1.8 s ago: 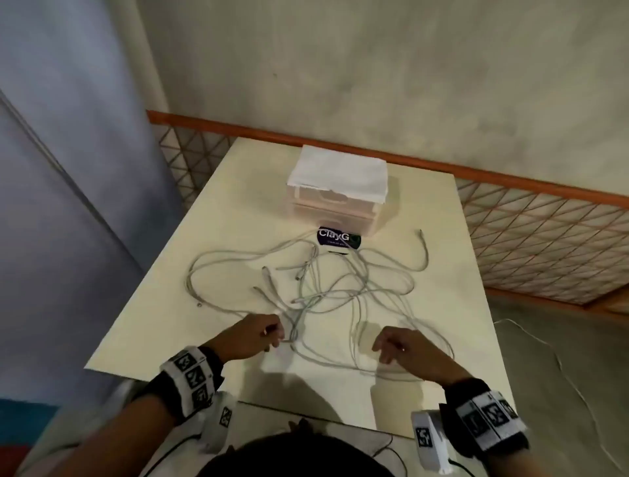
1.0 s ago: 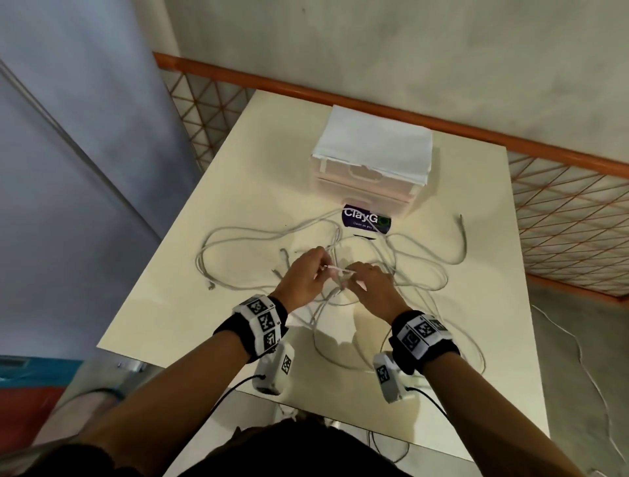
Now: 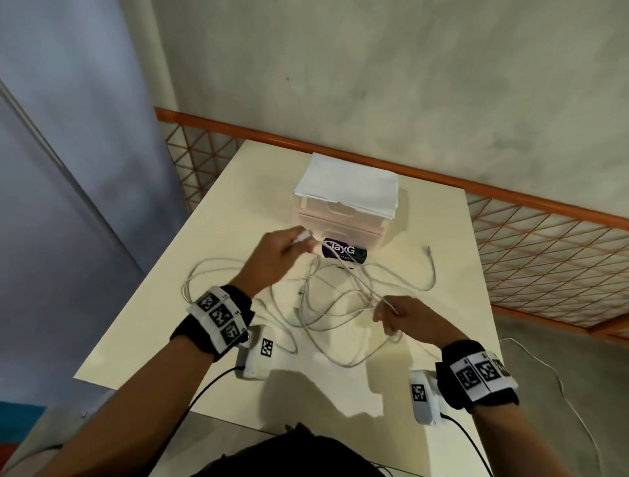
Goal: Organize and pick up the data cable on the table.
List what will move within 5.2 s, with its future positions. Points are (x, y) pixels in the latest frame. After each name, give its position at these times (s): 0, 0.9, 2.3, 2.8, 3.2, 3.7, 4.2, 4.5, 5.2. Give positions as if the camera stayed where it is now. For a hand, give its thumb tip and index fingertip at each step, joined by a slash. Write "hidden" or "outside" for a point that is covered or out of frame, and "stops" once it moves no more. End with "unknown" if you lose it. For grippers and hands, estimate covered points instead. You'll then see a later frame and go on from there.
bunch of white data cables: (334, 293) (336, 292) (313, 320) (320, 310) (322, 307) (307, 298) (332, 312) (332, 306) (329, 293)
left hand: (315, 240)/(311, 252) (317, 224)/(317, 226) (291, 375)/(288, 396) (301, 273)/(308, 291) (320, 231)/(332, 261) (292, 201)/(295, 232) (340, 300)/(329, 291) (310, 249)/(302, 264) (239, 263)/(232, 278)
right hand: (378, 312)/(377, 322) (370, 268)/(381, 283) (293, 357)/(313, 358) (343, 255)/(349, 255) (321, 289)/(325, 288) (305, 308)/(310, 313) (351, 263)/(361, 290) (360, 290)/(381, 298) (423, 262)/(423, 281)

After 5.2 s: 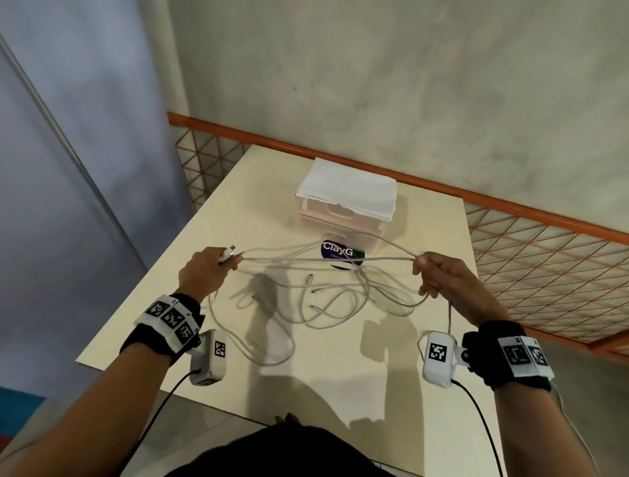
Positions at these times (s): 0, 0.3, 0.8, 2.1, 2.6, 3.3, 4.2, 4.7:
bunch of white data cables: (324, 285) (322, 299) (341, 307) (310, 314) (295, 296) (278, 279) (270, 284) (295, 305)
left hand: (240, 256)/(232, 270) (292, 232)/(302, 225) (360, 261)/(367, 269) (263, 351)/(255, 342) (199, 282)/(188, 311) (235, 239)/(233, 256) (207, 182)/(223, 198) (292, 292)/(285, 282)
right hand: (414, 258)/(414, 277) (372, 254)/(371, 278) (368, 249)/(373, 265) (374, 343)/(385, 339) (255, 310)/(264, 306) (298, 204)/(301, 198) (265, 298)/(268, 308) (293, 272)/(304, 288)

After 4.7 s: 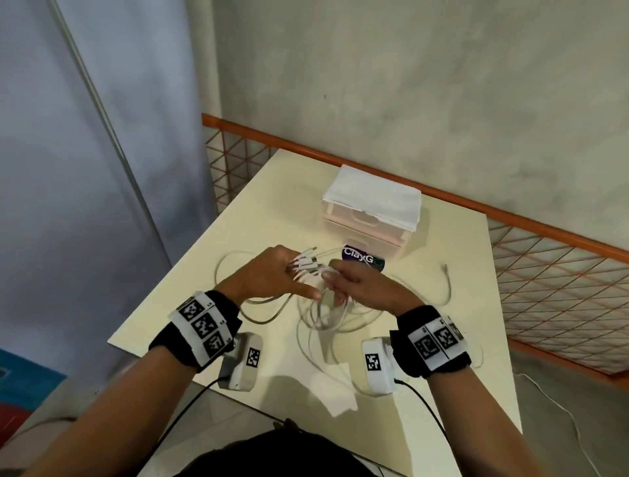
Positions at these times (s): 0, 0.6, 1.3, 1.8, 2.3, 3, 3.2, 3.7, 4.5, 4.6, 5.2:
bunch of white data cables: (322, 305) (343, 275) (360, 311) (374, 281) (362, 283) (319, 313) (296, 316) (305, 310) (311, 306) (310, 307) (321, 314)
left hand: (320, 292)/(313, 281) (266, 234)/(260, 254) (377, 299)/(372, 262) (342, 259)/(339, 268) (336, 275)/(325, 271) (301, 310)/(303, 331) (269, 289)/(263, 312) (290, 267)/(296, 275) (309, 251)/(317, 264) (310, 253)/(321, 266) (312, 252)/(310, 255)
right hand: (322, 273)/(332, 289) (393, 285)/(417, 295) (383, 265)/(410, 295) (416, 270)/(428, 309) (419, 273)/(420, 302) (336, 312)/(335, 319) (303, 319)/(301, 309) (318, 280)/(316, 276) (318, 286)/(318, 293) (316, 289)/(313, 295) (369, 295)/(381, 314)

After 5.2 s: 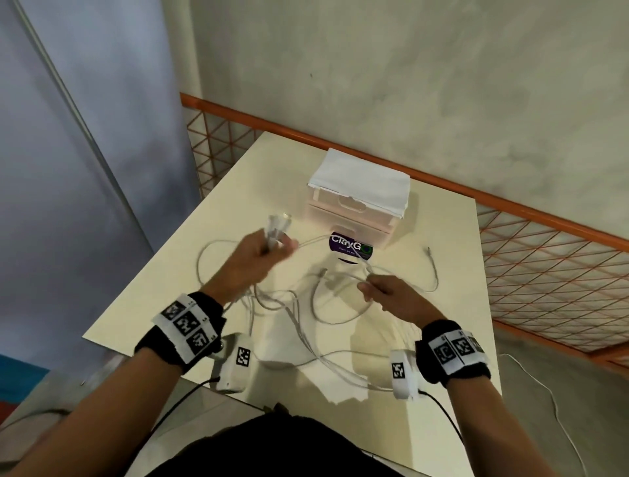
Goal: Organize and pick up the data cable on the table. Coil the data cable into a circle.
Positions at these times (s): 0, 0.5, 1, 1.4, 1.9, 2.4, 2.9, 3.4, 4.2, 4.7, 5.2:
bunch of white data cables: (305, 305) (316, 304) (317, 316) (317, 314) (338, 325) (328, 312) (347, 330) (323, 321) (310, 299) (313, 288) (328, 279)
left hand: (294, 241)/(293, 244) (279, 230)/(280, 251) (253, 246)/(254, 266) (258, 261)/(246, 270) (348, 282)/(352, 286) (320, 271)/(308, 288) (337, 353)/(318, 353) (328, 294)/(314, 318) (320, 245)/(309, 256) (316, 218)/(327, 230) (274, 167)/(284, 186)
right hand: (354, 284)/(367, 303) (382, 287)/(398, 300) (449, 218)/(440, 228) (412, 214)/(437, 235) (365, 245)/(365, 259) (401, 285)/(391, 296) (453, 352)/(442, 343) (348, 304)/(349, 304) (330, 275)/(328, 265) (309, 265)/(311, 259) (320, 297)/(332, 315)

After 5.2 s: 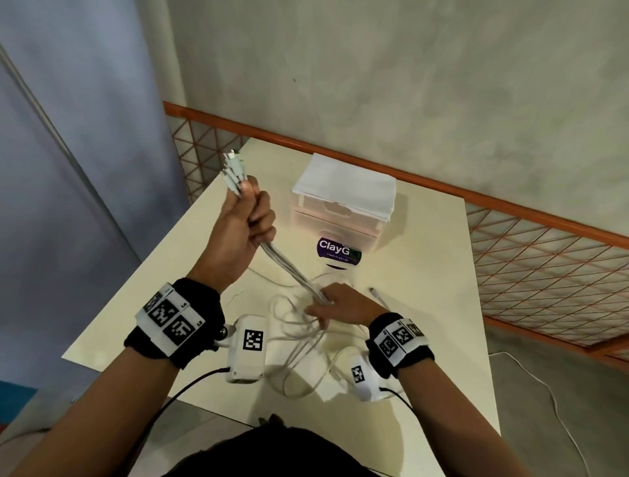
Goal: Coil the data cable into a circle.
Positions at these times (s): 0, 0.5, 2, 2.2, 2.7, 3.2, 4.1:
bunch of white data cables: (310, 290) (326, 289) (331, 245) (332, 247) (338, 235) (332, 245) (320, 243)
left hand: (247, 179)/(256, 198) (337, 298)/(329, 278) (280, 192)/(278, 190) (290, 197)/(288, 198) (308, 182)/(312, 175) (298, 164)/(302, 150) (224, 200)/(215, 202)
right hand: (304, 307)/(317, 325) (343, 276)/(351, 285) (412, 254)/(409, 224) (382, 246)/(399, 222) (369, 240)/(368, 227) (327, 289)/(312, 293) (400, 268)/(421, 296)

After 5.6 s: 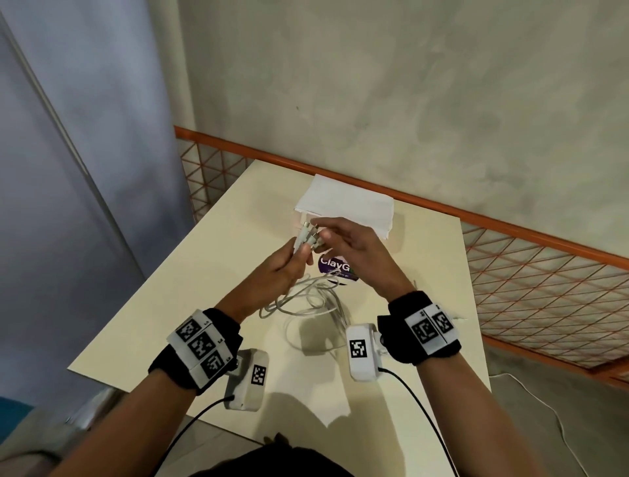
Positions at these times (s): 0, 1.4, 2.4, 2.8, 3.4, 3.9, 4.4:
bunch of white data cables: (313, 293) (316, 307) (318, 310) (318, 308) (313, 296) (323, 296) (324, 308)
left hand: (308, 242)/(310, 262) (324, 262)/(332, 267) (322, 250)/(332, 270) (323, 255)/(332, 266) (314, 222)/(317, 236) (277, 244)/(271, 237) (327, 255)/(311, 289)
right hand: (323, 233)/(313, 225) (326, 246)/(321, 237) (329, 247)/(331, 240) (335, 245)/(328, 230) (330, 239)/(295, 268) (333, 251)/(338, 276) (333, 255)/(352, 274)

